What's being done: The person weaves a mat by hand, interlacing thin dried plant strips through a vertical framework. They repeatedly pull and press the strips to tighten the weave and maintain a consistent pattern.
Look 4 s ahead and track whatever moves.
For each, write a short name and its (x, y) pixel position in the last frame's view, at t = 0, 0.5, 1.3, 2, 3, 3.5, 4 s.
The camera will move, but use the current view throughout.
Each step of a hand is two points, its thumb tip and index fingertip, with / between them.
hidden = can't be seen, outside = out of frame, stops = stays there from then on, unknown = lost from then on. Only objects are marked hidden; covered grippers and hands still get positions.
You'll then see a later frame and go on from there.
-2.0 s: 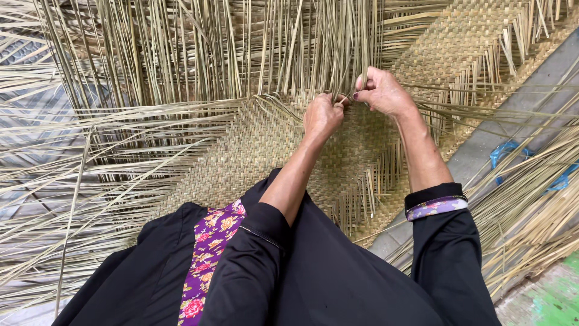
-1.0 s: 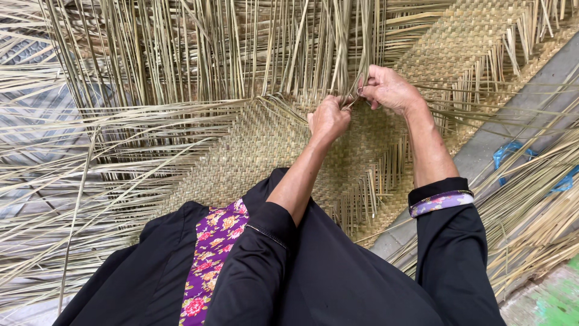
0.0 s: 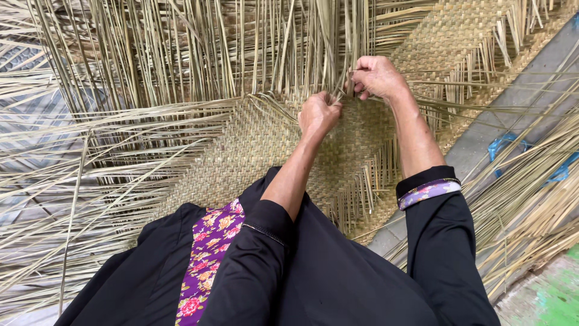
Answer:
bunch of dried reed strips: (337, 50) (315, 52) (303, 46) (305, 46) (302, 44) (302, 44) (310, 45)
single long reed strip: hidden hidden hidden hidden (127, 110) (133, 57) (152, 21)
left hand: (337, 104)/(339, 105) (247, 42)/(256, 45) (275, 96)/(272, 94) (266, 93)/(267, 95) (229, 98)/(232, 96) (222, 67)/(229, 61) (258, 32)/(263, 34)
right hand: (353, 75)/(356, 76) (357, 76)/(357, 73) (344, 90)/(349, 80) (355, 77)/(357, 78) (353, 94)/(352, 75) (357, 88)/(359, 73) (359, 95)/(361, 92)

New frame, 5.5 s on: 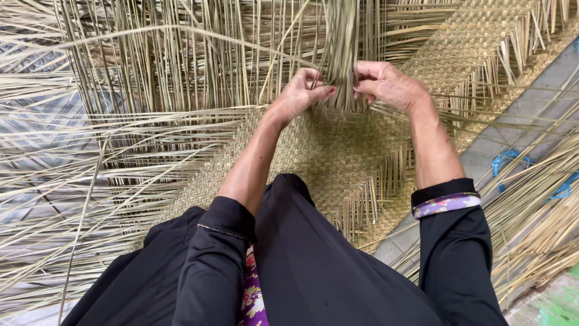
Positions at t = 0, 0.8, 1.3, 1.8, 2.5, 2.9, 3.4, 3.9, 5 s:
bunch of dried reed strips: (340, 50) (352, 54) (352, 54) (343, 51) (334, 49) (324, 49) (303, 56) stops
single long reed strip: (185, 29) (269, 45) (269, 45) (269, 45) (269, 45) (269, 45) hidden hidden hidden
single long reed strip: hidden hidden hidden hidden hidden hidden hidden (157, 75) (142, 59)
left hand: (327, 89)/(318, 74) (341, 90)/(335, 81) (348, 91)/(351, 86) (348, 82)/(338, 79) (323, 84)/(321, 81) (313, 89)/(313, 92) (231, 92)/(237, 89) (68, 136)/(60, 131) (218, 101)/(212, 73)
right hand: (363, 85)/(346, 71) (365, 94)/(365, 89) (372, 97)/(371, 98) (359, 90)/(355, 90) (363, 100)/(349, 97) (346, 97)/(347, 98) (354, 90)/(353, 86) (353, 88)/(355, 83) (376, 80)/(372, 87)

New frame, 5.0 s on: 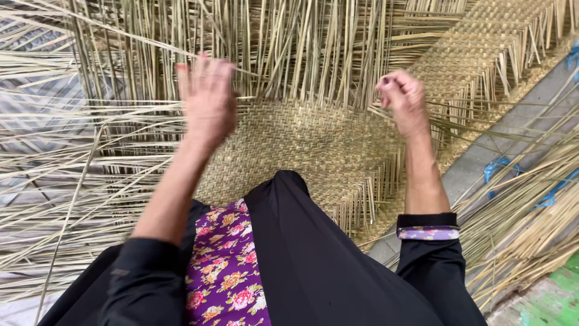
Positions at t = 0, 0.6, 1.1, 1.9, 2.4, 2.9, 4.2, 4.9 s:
left hand: (224, 90)/(220, 61) (246, 96)/(255, 88) (249, 99)/(255, 97) (258, 95)/(254, 95) (260, 89)/(257, 94) (265, 91)/(260, 92) (275, 91)/(278, 90) (278, 88)/(276, 91)
right hand: (383, 79)/(378, 87) (372, 92)/(368, 99) (364, 95)/(364, 92) (360, 99)/(357, 97) (354, 94)/(356, 94) (355, 107)/(353, 103) (349, 97)/(353, 94) (340, 91)/(341, 89)

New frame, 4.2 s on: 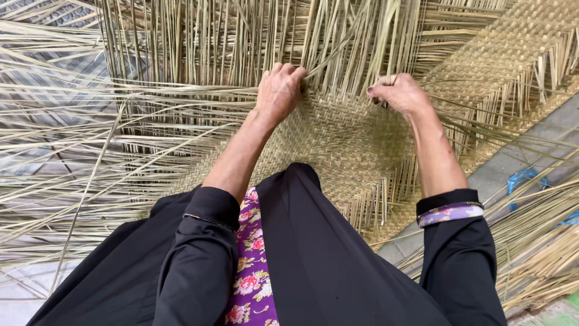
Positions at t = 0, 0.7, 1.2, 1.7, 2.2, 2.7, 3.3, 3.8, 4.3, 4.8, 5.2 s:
bunch of dried reed strips: (353, 45) (349, 39) (353, 39) (354, 41) (359, 39) (355, 38) (355, 37) (355, 39) (354, 35) (352, 36) (357, 33)
left hand: (297, 83)/(301, 82) (301, 79)/(298, 83) (305, 93)/(309, 86) (312, 82)/(307, 86) (319, 84)/(323, 83) (317, 80)/(313, 82) (324, 87)/(324, 83) (326, 87)/(324, 87) (325, 87)/(321, 89) (326, 91)/(325, 87) (336, 90)/(325, 91)
right hand: (373, 94)/(378, 91) (364, 87)/(366, 84) (364, 93)/(363, 90) (359, 92)/(368, 92) (364, 97)/(360, 95) (358, 84)/(361, 92) (350, 86)/(359, 87) (353, 97)/(350, 93) (345, 82)/(346, 80) (347, 87)/(348, 89) (348, 86)/(349, 81)

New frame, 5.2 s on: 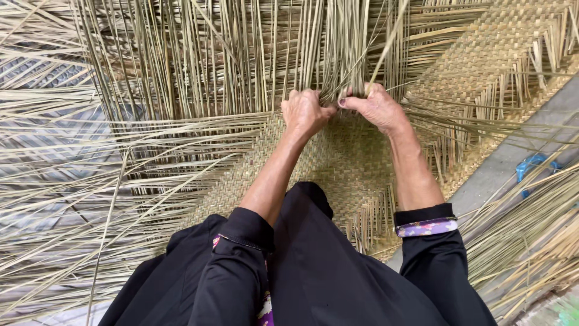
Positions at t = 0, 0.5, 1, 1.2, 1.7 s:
bunch of dried reed strips: (346, 50) (373, 50) (334, 57) (336, 63) (336, 63)
left hand: (333, 106)/(322, 107) (357, 82)/(363, 83) (302, 115)/(297, 105) (257, 108)/(247, 96) (37, 166)/(23, 178)
right hand: (344, 104)/(345, 98) (371, 57)/(367, 54) (382, 47)/(390, 38) (391, 88)/(383, 86) (343, 150)/(362, 119)

